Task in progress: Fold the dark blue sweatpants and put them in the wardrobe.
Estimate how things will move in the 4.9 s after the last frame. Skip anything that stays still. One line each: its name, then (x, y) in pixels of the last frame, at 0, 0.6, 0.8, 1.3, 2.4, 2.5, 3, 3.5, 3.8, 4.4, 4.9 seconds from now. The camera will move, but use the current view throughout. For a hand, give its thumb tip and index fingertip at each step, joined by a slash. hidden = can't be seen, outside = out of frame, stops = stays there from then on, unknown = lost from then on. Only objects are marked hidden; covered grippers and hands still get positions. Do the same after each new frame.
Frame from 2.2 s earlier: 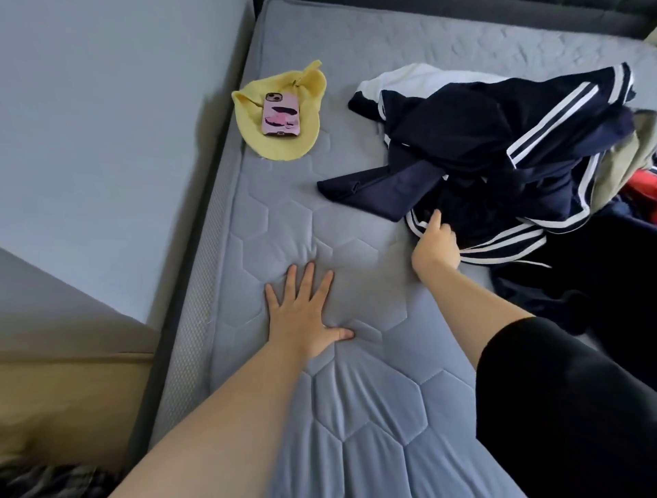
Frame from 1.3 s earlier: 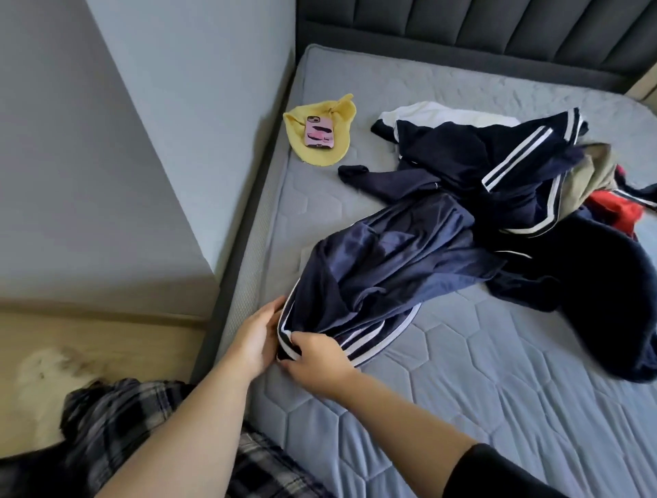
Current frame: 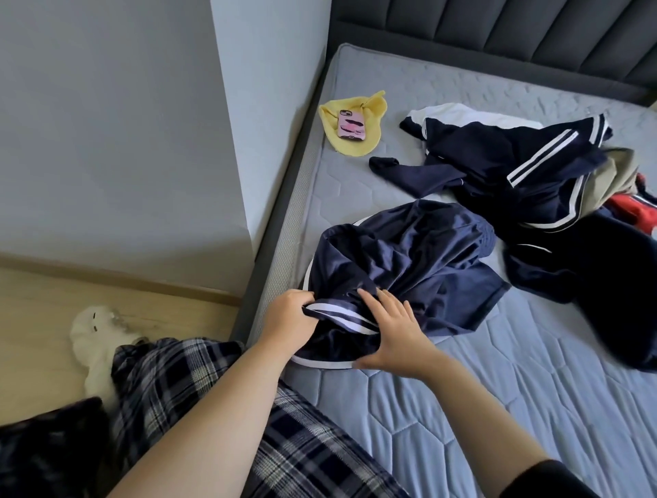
dark blue sweatpants with white stripes: (400, 272) (406, 256) (401, 252) (415, 261) outside outside outside outside outside outside outside
left hand: (308, 306)/(310, 309) (363, 330)/(356, 271) (338, 337)/(361, 277) (330, 269)/(349, 257) outside outside unknown
right hand: (351, 358)/(360, 288) (396, 280)/(395, 283) (380, 262)/(381, 270) (356, 319)/(362, 260) unknown

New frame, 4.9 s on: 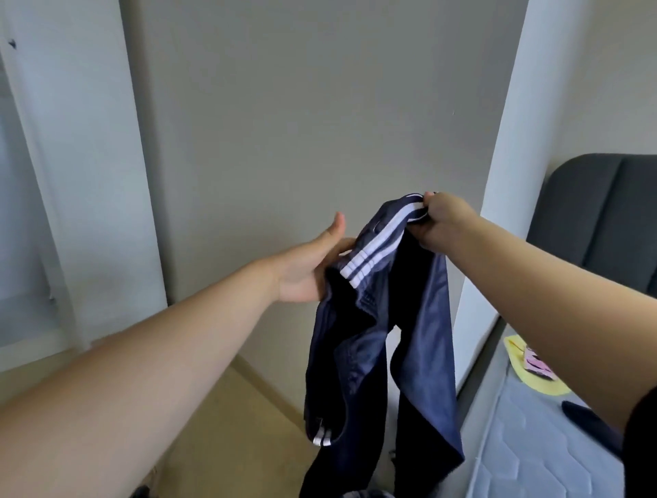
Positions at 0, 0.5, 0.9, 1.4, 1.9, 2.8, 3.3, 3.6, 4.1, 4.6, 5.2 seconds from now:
dark blue sweatpants with white stripes: (375, 334) (403, 328) (343, 369) (370, 345) (327, 327) (305, 240) (313, 238) (314, 231) (313, 230) (323, 216) (327, 226)
left hand: (356, 222)/(386, 256) (340, 245)/(360, 245) (366, 229)/(357, 241) (335, 290)/(335, 292) (309, 181)/(320, 190) (240, 156)/(260, 154) (254, 135)/(267, 139) (262, 128)/(280, 137) (284, 117)/(266, 113) (305, 69)/(332, 104) (339, 126)/(333, 91)
right hand: (416, 200)/(414, 198) (437, 207)/(427, 200) (394, 294)/(363, 268) (415, 234)/(399, 225) (365, 242)/(371, 231) (336, 138)/(340, 152) (377, 142)/(370, 145) (378, 99)/(361, 140) (358, 119)/(364, 123) (316, 106)/(316, 93) (362, 129)/(339, 109)

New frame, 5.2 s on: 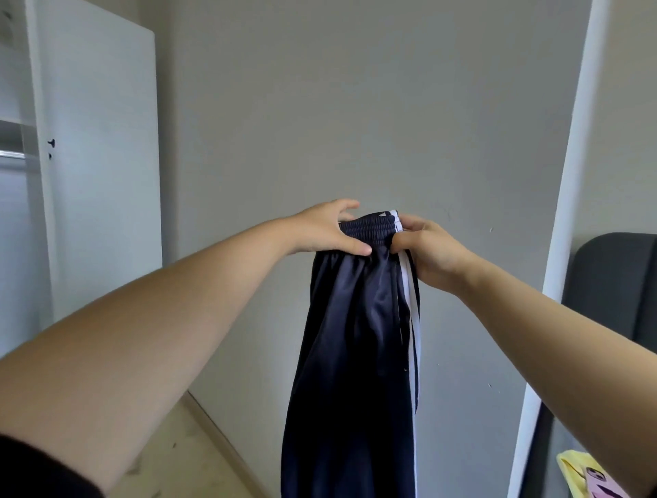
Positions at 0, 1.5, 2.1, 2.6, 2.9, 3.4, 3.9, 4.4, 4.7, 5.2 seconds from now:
dark blue sweatpants with white stripes: (354, 365) outside hidden outside outside outside outside outside outside outside
left hand: (368, 251)/(358, 207) outside outside (595, 473)/(591, 472) outside outside outside outside outside outside
right hand: (393, 254)/(367, 231) outside unknown

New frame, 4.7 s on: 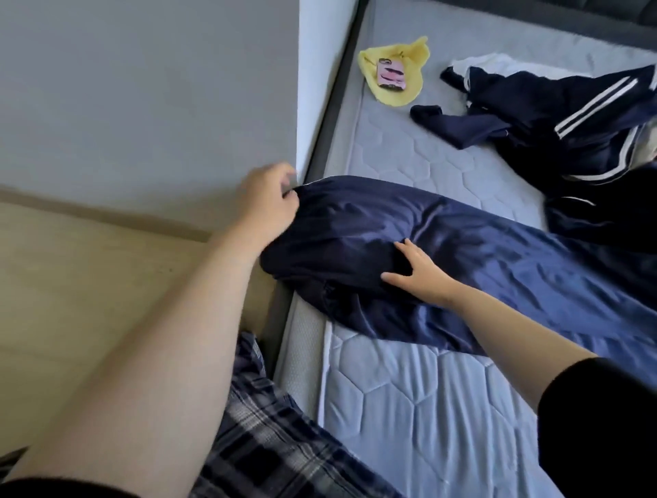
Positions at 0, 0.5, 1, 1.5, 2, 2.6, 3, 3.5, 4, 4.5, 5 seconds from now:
dark blue sweatpants with white stripes: (462, 272) (490, 272) (490, 289) (476, 288) (470, 301) (428, 290) (464, 296) (466, 298) (466, 298) (414, 278) (418, 284)
left hand: (287, 189)/(291, 171) (361, 272)/(370, 272) (449, 329)/(443, 317) (502, 328)/(516, 332) (505, 355)/(508, 356) (492, 361)/(519, 334) (479, 351)/(517, 333) (458, 302)/(460, 276) (366, 270)/(365, 241) (271, 259)/(269, 270) (249, 258)/(256, 265)
right hand: (381, 275)/(397, 241) (464, 308)/(456, 297) (524, 344)/(512, 328) (652, 333)/(633, 337) outside (574, 335)/(574, 336) outside (579, 336)/(605, 326) (408, 254)/(422, 233) (378, 246)/(400, 226) (378, 248)/(398, 228)

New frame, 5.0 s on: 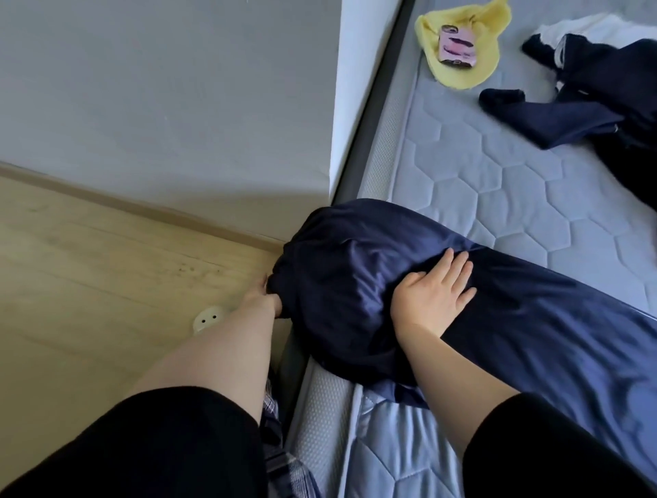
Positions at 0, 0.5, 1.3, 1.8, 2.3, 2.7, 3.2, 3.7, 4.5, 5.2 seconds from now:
dark blue sweatpants with white stripes: (472, 323) (467, 310) (528, 356) (515, 348) (495, 340) (527, 353) (524, 366) (473, 337) (517, 349) (530, 349)
left hand: (270, 272)/(278, 278) (260, 238)/(255, 234) (390, 271)/(394, 240) (387, 255)/(365, 219) (373, 235)/(363, 244) (357, 246)/(337, 267) (352, 265)/(341, 282) (275, 245)/(265, 271) (415, 296)/(394, 273) (420, 312)/(412, 309)
right hand: (424, 278)/(453, 253) (422, 273)/(450, 247) (458, 273)/(443, 274) (496, 298)/(530, 263) (407, 226)/(418, 241) (458, 251)/(476, 228) (446, 292)/(471, 256) (383, 303)/(420, 282) (485, 309)/(481, 321) (474, 332)/(508, 303)

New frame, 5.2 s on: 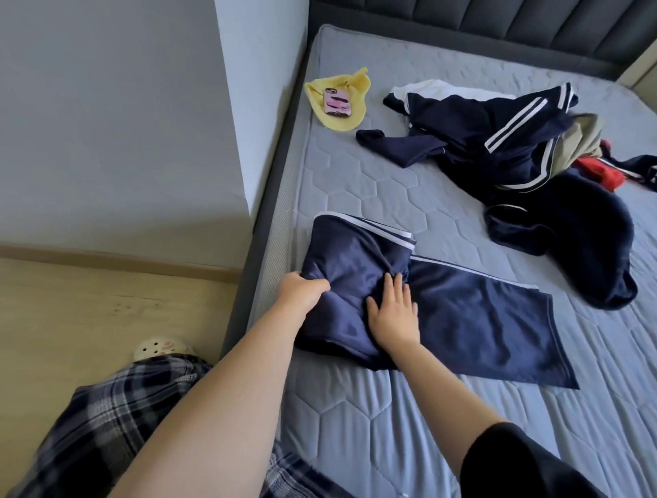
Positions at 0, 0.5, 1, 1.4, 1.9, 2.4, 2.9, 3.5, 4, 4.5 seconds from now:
dark blue sweatpants with white stripes: (411, 303) (331, 278) (395, 298) (392, 297) (381, 287) (364, 307) (363, 309) (362, 297) (185, 233) outside
left hand: (325, 286)/(319, 285) (240, 244)/(229, 237) (345, 271)/(352, 257) (344, 284)/(310, 262) (353, 299)/(347, 281) (349, 286)/(342, 252) (387, 315)/(376, 277) (376, 300)/(374, 265) (131, 188)/(160, 187) outside
right hand: (369, 296)/(390, 273) (263, 277)/(292, 247) (440, 277)/(426, 296) (451, 302)/(444, 298) (414, 288)/(414, 279) (390, 273)/(396, 241) (408, 287)/(405, 307) (394, 294)/(389, 289) (168, 182)/(177, 181) outside

